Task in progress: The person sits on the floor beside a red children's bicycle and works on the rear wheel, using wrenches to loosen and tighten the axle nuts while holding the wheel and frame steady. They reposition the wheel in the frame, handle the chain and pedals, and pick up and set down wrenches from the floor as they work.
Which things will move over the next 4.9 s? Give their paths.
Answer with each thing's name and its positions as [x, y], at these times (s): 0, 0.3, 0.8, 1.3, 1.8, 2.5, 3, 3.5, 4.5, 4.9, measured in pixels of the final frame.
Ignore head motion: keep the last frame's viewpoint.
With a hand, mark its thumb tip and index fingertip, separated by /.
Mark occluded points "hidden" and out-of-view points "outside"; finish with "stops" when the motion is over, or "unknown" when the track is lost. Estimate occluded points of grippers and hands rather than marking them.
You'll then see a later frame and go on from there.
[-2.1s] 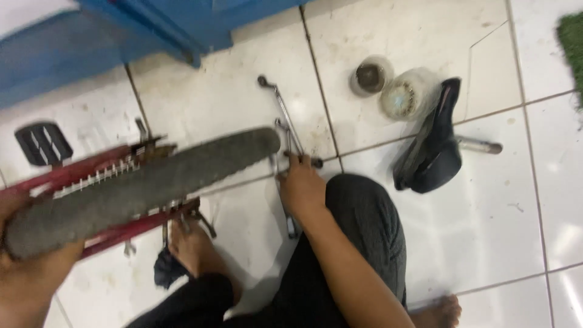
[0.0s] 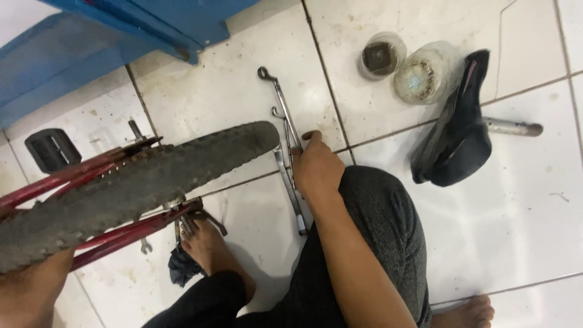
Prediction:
red children's bicycle: [114, 196] [121, 200] [123, 198] [123, 198] [125, 205] [112, 203] [107, 202] [56, 232] [90, 216] [112, 210]
long offset ring wrench: [286, 113] [287, 114] [292, 129] [289, 134] [293, 132] [289, 143] [297, 123] [302, 131] [276, 118] [294, 129]
left hand: [78, 229]/[43, 211] [88, 221]/[43, 197] [88, 225]/[35, 195] [92, 227]/[36, 193] [96, 229]/[37, 199] [92, 205]/[36, 199] [84, 214]/[27, 201] [71, 256]/[46, 226] [73, 268]/[40, 229] [81, 272]/[59, 227]
right hand: [295, 150]/[308, 142] [292, 153]/[310, 134] [293, 154]/[307, 153] [287, 156]/[299, 161] [293, 150]/[300, 139] [281, 151]/[296, 141] [297, 145]/[304, 134] [302, 147]/[299, 138] [274, 156]/[286, 136] [293, 162]/[292, 140]

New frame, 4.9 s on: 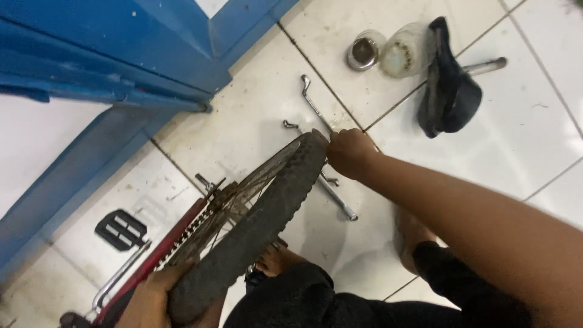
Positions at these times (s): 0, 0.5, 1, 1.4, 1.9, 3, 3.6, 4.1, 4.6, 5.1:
red children's bicycle: [219, 241] [203, 221] [214, 228] [221, 233] [223, 224] [223, 226] [224, 220] [225, 225] [187, 256] outside
long offset ring wrench: [328, 127] [332, 106] stops
medium offset ring wrench: [297, 129] [297, 129] [297, 129] [297, 129] [297, 129] [297, 129] [327, 136] [334, 129] [319, 129] [219, 161]
small dark bolts and nuts: hidden [365, 169] [363, 160] [358, 161] [358, 165] hidden hidden hidden [359, 184] [359, 184]
left hand: [217, 299]/[187, 267] [191, 272]/[148, 246] unknown
right hand: [335, 155]/[327, 137] [371, 159]/[364, 154] [363, 161]/[362, 150] [357, 163]/[359, 157] [351, 169]/[357, 160] [344, 169]/[351, 164] [334, 152]/[344, 156] [341, 152]/[340, 158] [354, 153]/[357, 151] [235, 156]/[241, 148]

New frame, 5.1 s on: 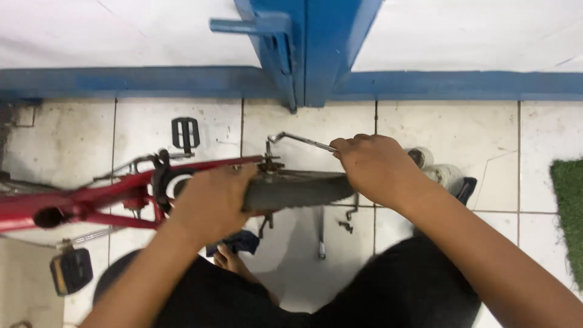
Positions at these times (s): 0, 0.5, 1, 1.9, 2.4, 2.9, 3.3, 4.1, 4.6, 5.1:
red children's bicycle: [159, 191] [146, 193] [152, 177] [168, 180] [180, 177] [169, 185] [165, 183] [163, 175] [163, 173] [175, 166]
medium offset ring wrench: [323, 146] [284, 124] [304, 128] [305, 126] [314, 132] [298, 131] [316, 137] [321, 131] [322, 137] [325, 132]
left hand: [251, 210]/[249, 174] [234, 199]/[239, 176] [236, 195]/[245, 167] [246, 201]/[252, 170] [253, 208]/[254, 171] [249, 210]/[253, 173] [248, 206]/[247, 173] [245, 199]/[244, 176] [242, 201]/[245, 171] [245, 209]/[248, 172]
right hand: [343, 151]/[339, 148] [321, 139]/[302, 119] [325, 130]/[312, 123] [320, 120]/[310, 121] [309, 129]/[308, 124] [291, 128]/[291, 119] [273, 135]/[277, 125] [272, 131]/[274, 138] [273, 136]/[273, 143] [316, 125]/[322, 121]

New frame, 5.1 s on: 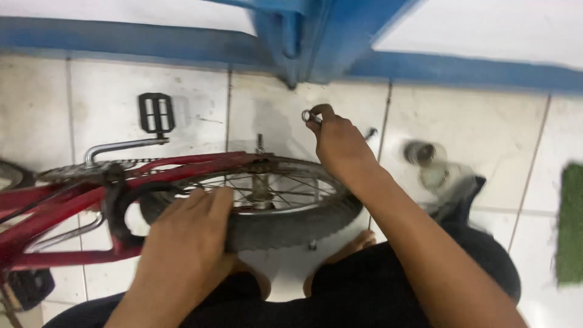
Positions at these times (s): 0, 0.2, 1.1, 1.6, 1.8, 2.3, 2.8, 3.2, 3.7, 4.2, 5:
red children's bicycle: [123, 205] [206, 178] [263, 190] [260, 190] [263, 190] [266, 200] [246, 216] [216, 229] [208, 239] [215, 236] [223, 229]
medium offset ring wrench: [316, 120] [363, 157] [333, 196] stops
left hand: [225, 248]/[228, 205] [225, 244]/[221, 204] [216, 244]/[209, 213] [218, 241]/[213, 215] [221, 244]/[217, 216] [240, 231]/[239, 202] [229, 230]/[228, 187] [215, 241]/[204, 203] [202, 240]/[197, 222] [207, 234]/[202, 221] [220, 222]/[215, 215]
right hand: [311, 127]/[318, 118] [354, 136]/[358, 131] [371, 184]/[364, 174] [371, 198]/[366, 188] [369, 196]/[364, 188] [341, 204]/[333, 193] [314, 219]/[293, 210] [300, 241]/[291, 225] [290, 245]/[293, 227] [263, 225]/[284, 203] [242, 232]/[236, 221]

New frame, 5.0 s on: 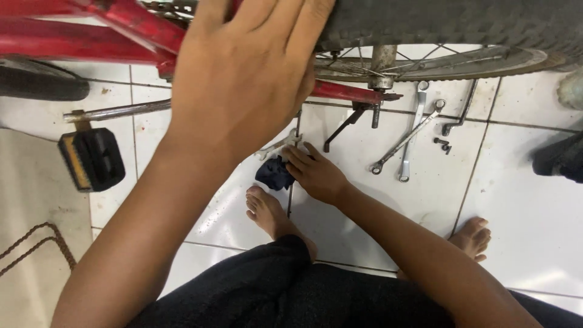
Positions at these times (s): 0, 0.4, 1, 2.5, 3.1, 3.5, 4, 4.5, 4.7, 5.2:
red children's bicycle: [319, 36] [336, 32] [362, 29] [343, 34] [366, 34] [353, 40] [360, 39] [301, 44] [326, 40] [341, 4]
medium offset ring wrench: [408, 137] [408, 137] [408, 137] [383, 126] [404, 138] [413, 138] [392, 150] [388, 162] stops
bright silver ring wrench: [414, 132] [414, 132] [414, 132] [414, 132] [414, 132] [414, 132] [414, 132] [421, 153] [431, 154] [527, 162]
left hand: [310, 37]/outside [301, 38]/outside [292, 51]/outside [294, 37]/outside [290, 53]/outside [276, 61]/outside [280, 60]/outside [220, 68]/[206, 77] [250, 71]/[243, 42] [330, 39]/outside
right hand: [296, 174]/[289, 159] [368, 184]/[350, 162] [442, 164]/[413, 143] [404, 165]/[387, 158] [408, 173]/[393, 167] [415, 176]/[402, 152] [386, 162]/[392, 158] [418, 145]/[434, 150] [428, 150]/[437, 156] [517, 154]/[519, 185]

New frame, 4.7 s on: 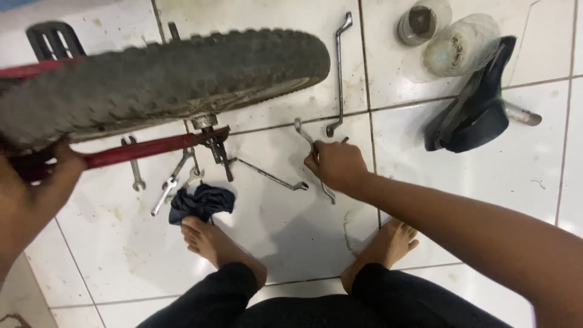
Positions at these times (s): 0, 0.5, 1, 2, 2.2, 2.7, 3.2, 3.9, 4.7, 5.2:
red children's bicycle: [146, 91] [57, 89] outside outside outside outside outside outside outside outside
bright silver ring wrench: [315, 159] hidden hidden hidden hidden hidden hidden hidden outside outside
left hand: [60, 146]/[27, 128] [50, 125]/outside outside outside outside outside outside [59, 127]/[73, 40] [16, 101]/[37, 43] [55, 139]/[76, 91]
right hand: [309, 157]/[323, 159] [272, 184]/[301, 205] outside/[191, 27] outside outside/[179, 17] [166, 14]/[185, 39] [165, 15]/[192, 45] [166, 5]/[189, 40] [176, 29]/[190, 61] [169, 32]/[183, 64]

